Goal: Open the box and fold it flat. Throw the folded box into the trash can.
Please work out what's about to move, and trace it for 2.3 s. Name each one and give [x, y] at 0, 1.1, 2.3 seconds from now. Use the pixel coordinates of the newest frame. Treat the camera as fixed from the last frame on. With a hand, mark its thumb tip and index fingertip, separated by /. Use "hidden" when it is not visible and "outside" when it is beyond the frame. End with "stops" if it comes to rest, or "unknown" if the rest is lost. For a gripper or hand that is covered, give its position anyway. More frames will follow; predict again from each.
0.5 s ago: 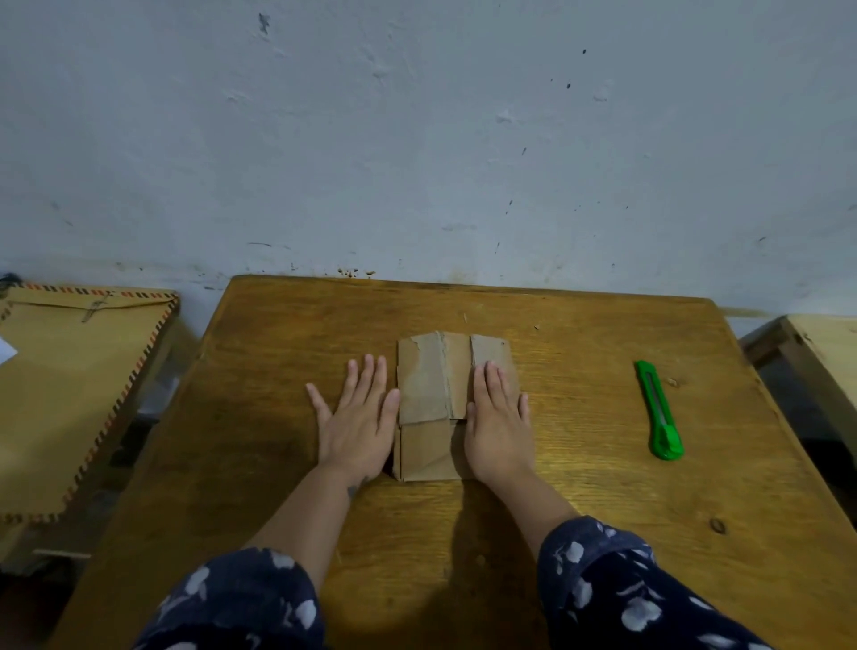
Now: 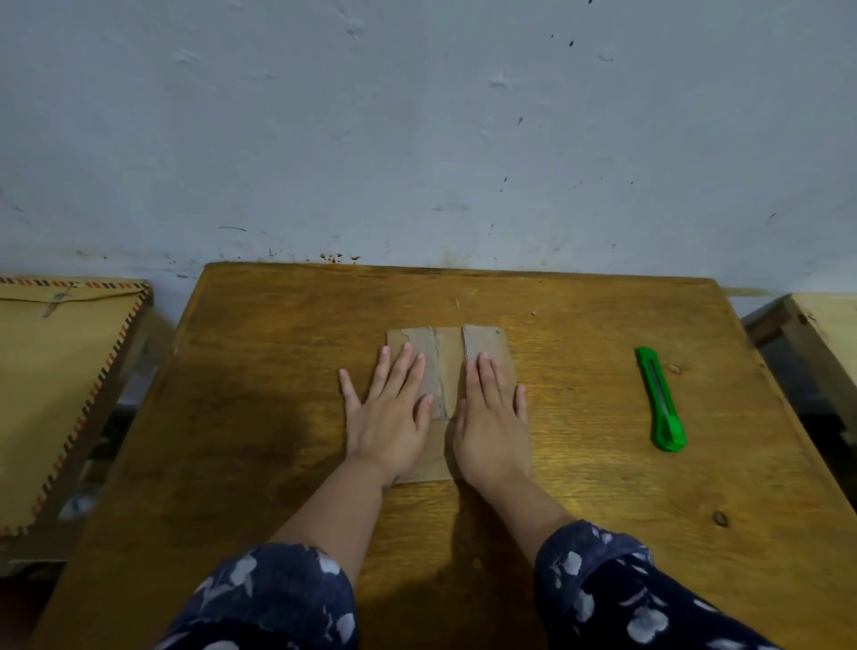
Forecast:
flattened brown cardboard box: [450, 403] [634, 503] outside
left hand: [429, 389]/[421, 347] [601, 482]/[595, 422] outside
right hand: [469, 401]/[477, 354] [701, 511]/[734, 462] outside

